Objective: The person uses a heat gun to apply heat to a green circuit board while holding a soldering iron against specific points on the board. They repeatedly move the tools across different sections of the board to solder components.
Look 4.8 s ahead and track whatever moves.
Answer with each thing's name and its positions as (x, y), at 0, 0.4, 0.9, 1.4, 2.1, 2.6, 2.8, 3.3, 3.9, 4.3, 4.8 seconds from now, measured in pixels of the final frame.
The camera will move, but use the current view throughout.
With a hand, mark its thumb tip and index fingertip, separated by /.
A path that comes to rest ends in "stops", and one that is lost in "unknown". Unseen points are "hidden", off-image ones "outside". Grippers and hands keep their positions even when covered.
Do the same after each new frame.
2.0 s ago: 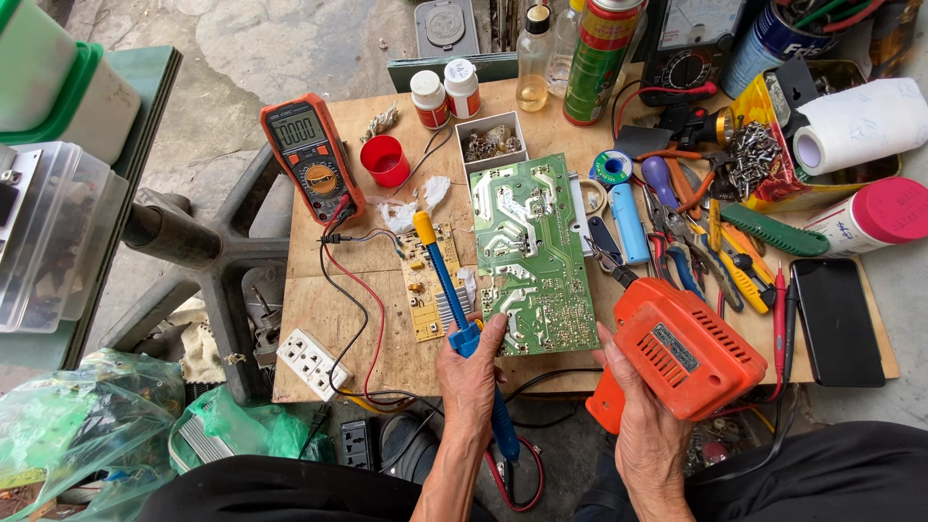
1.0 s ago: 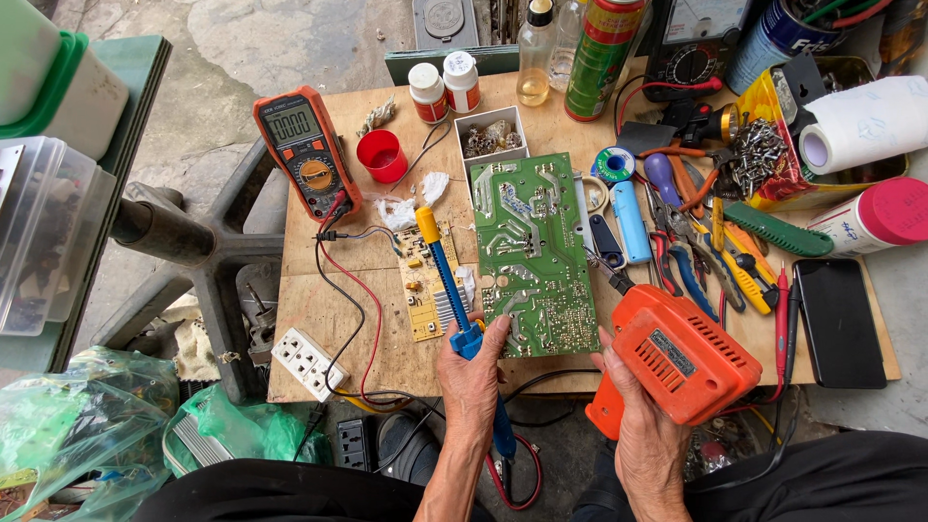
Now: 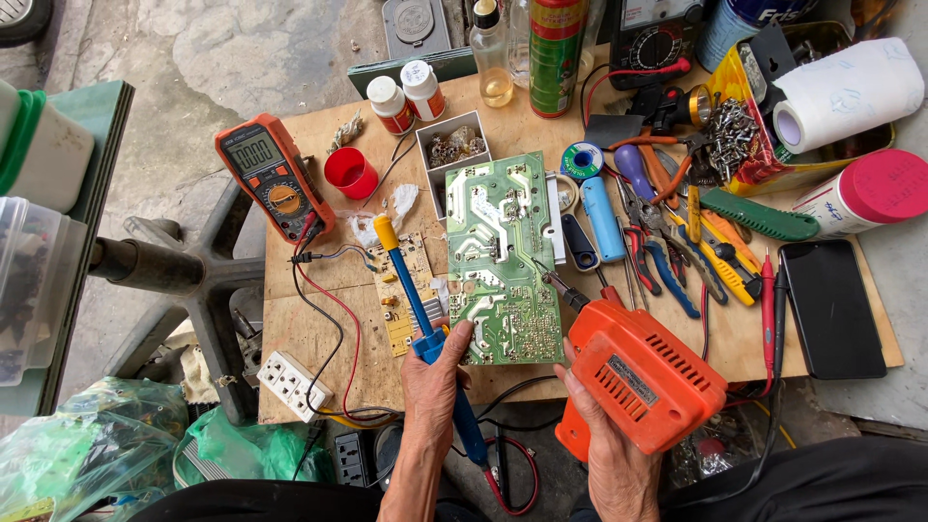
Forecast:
orange soldering gun: (641, 377) (642, 375) (640, 375) (638, 373) (640, 375) (644, 376) (634, 381) (622, 387) (604, 396) (598, 396) (608, 389)
blue desoldering pump with yellow cap: (431, 344) (431, 344) (432, 344) (434, 345) (435, 347) (438, 347) (427, 351) (423, 353) (412, 345) stops
green circuit board: (503, 260) (502, 259) (505, 260) (505, 263) (505, 263) (510, 264) (498, 269) (495, 273) stops
left hand: (465, 327)/(455, 326) (464, 327)/(455, 326) (467, 327)/(455, 326) (468, 328)/(457, 326) (468, 327)/(460, 328) (470, 330)/(462, 328) (460, 332)/(452, 332) (455, 337)/(442, 330) (443, 327)/(442, 331) (429, 324)/(433, 319) (436, 328)/(438, 324)
right hand: (575, 379)/(584, 341) (578, 377)/(597, 332) (578, 379)/(589, 350) (576, 381)/(598, 341) (577, 379)/(596, 341) (582, 382)/(607, 347) (571, 386)/(573, 352) (565, 412)/(556, 383) (537, 389)/(595, 323) (536, 395)/(602, 321) (547, 397)/(563, 351)

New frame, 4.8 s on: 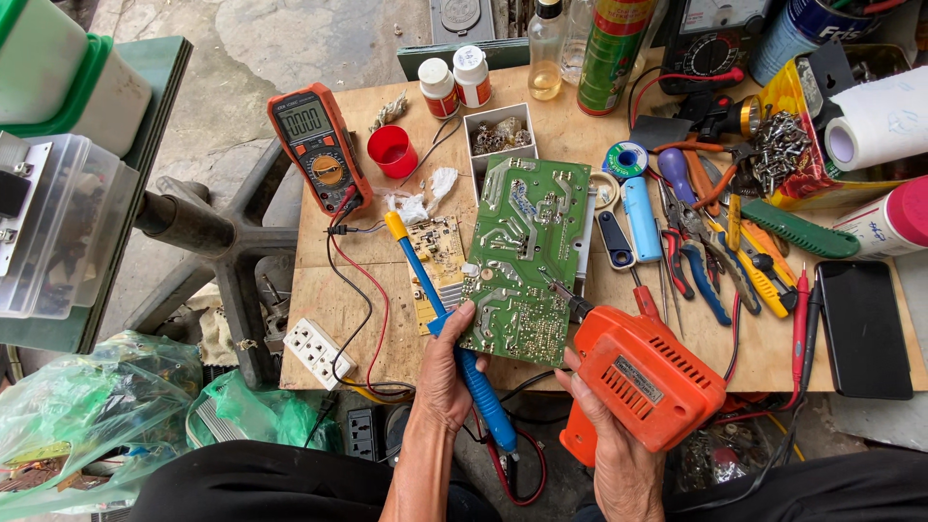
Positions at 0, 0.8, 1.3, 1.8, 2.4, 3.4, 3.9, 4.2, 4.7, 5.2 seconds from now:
orange soldering gun: (642, 380) (663, 378) (686, 377) (692, 378) (675, 370) (744, 328) (615, 60) (547, 66) (527, 86) (529, 87)
blue desoldering pump with yellow cap: (445, 323) (458, 326) (471, 323) (475, 329) (469, 317) (460, 305) (463, 315) (477, 326) (489, 339) (490, 340)
green circuit board: (526, 261) (535, 258) (545, 255) (547, 254) (546, 248) (538, 236) (538, 240) (550, 247) (563, 262) (564, 261)
left hand: (470, 307)/(470, 305) (488, 311)/(480, 303) (503, 312)/(493, 300) (514, 316)/(504, 330) (507, 305)/(502, 304) (493, 287)/(486, 284) (490, 295)/(490, 297) (505, 302)/(502, 309) (518, 313)/(514, 317) (517, 313)/(514, 318)
right hand: (582, 381)/(597, 340) (603, 380)/(626, 333) (620, 374)/(644, 329) (625, 374)/(646, 332) (615, 375)/(630, 333) (647, 343)/(656, 340) (573, 131)/(580, 122) (528, 128)/(543, 152) (511, 132)/(538, 151) (517, 132)/(541, 146)

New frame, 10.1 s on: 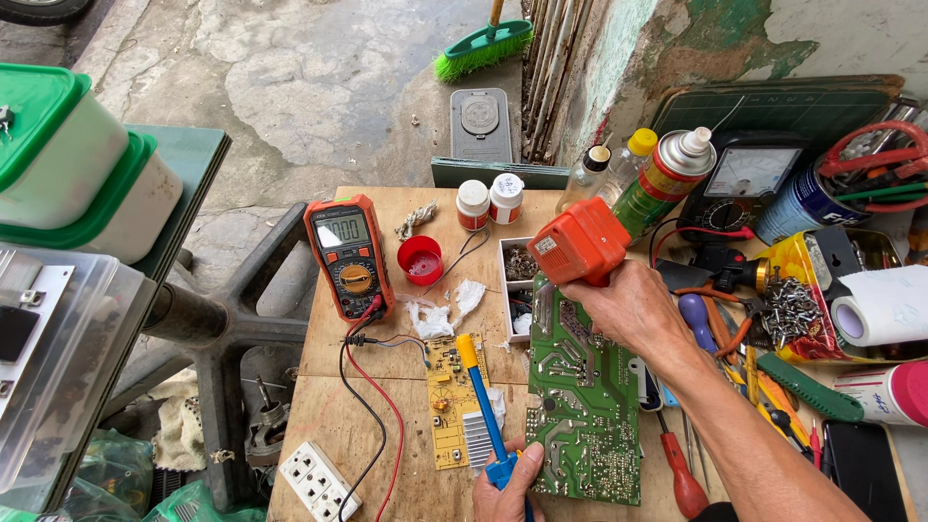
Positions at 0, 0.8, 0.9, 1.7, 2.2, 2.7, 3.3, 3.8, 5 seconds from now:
orange soldering gun: (580, 245) (804, 289) (919, 333) outside outside outside outside outside outside
blue desoldering pump with yellow cap: (503, 470) (501, 466) (501, 463) (492, 462) (485, 457) (513, 463) (497, 445) (464, 455) (478, 446)
green circuit board: (584, 391) (584, 388) (587, 387) (588, 386) (581, 380) (608, 388) (596, 374) (582, 375) (570, 364)
left hand: (537, 444)/(528, 440) (534, 447)/(524, 434) (536, 445)/(523, 432) (529, 443)/(515, 431) (516, 433)/(505, 431) (550, 443)/(537, 434) (542, 437)/(522, 425) (504, 434)/(485, 427) (520, 439)/(504, 433)
right hand: (564, 286)/(588, 294) (723, 335)/(735, 361) (794, 367)/(827, 320) outside outside outside outside outside outside

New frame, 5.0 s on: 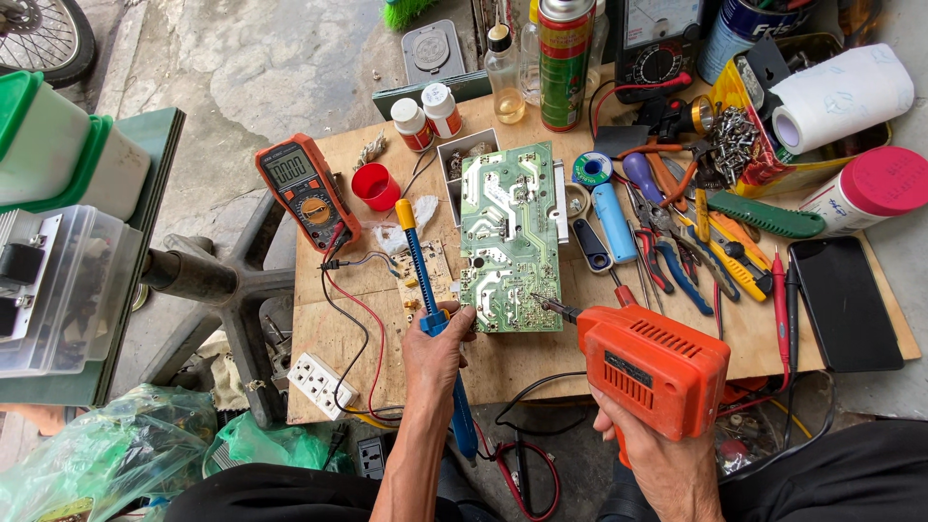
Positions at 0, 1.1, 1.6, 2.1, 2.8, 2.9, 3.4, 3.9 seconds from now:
orange soldering gun: (650, 370) (654, 369) (658, 369) (645, 364) (647, 368) (645, 366) (747, 330) (780, 342)
blue desoldering pump with yellow cap: (435, 322) (441, 328) (437, 327) (430, 329) (359, 245) (364, 253) (488, 429) (541, 458)
left hand: (471, 309)/(459, 310) (474, 313)/(463, 317) (468, 309)/(463, 314) (461, 309)/(455, 315) (398, 205)/(391, 216) (395, 213)/(387, 224) (469, 458)/(489, 407) (557, 453)/(555, 438)
right hand: (598, 393)/(601, 414) (603, 399)/(599, 408) (620, 404)/(596, 390) (595, 386)/(596, 410) (595, 387)/(614, 328) (597, 392)/(595, 407) (667, 334)/(665, 309) (702, 345)/(669, 345)

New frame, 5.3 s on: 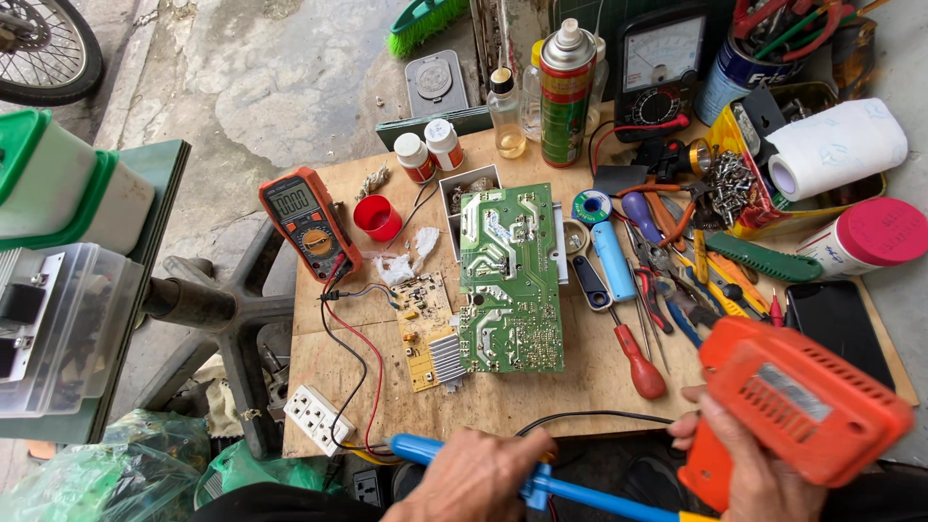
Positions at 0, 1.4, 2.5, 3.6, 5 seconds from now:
orange soldering gun: (795, 406) (634, 408) (636, 405) (635, 404) (630, 399)
blue desoldering pump with yellow cap: (539, 486) (300, 337) stops
left hand: (521, 487)/(541, 458) (286, 316)/(330, 299) stops
right hand: (713, 398)/(697, 392) (589, 434)/(592, 456) (603, 443)/(582, 436) (591, 435)/(583, 432) (587, 429)/(584, 442)

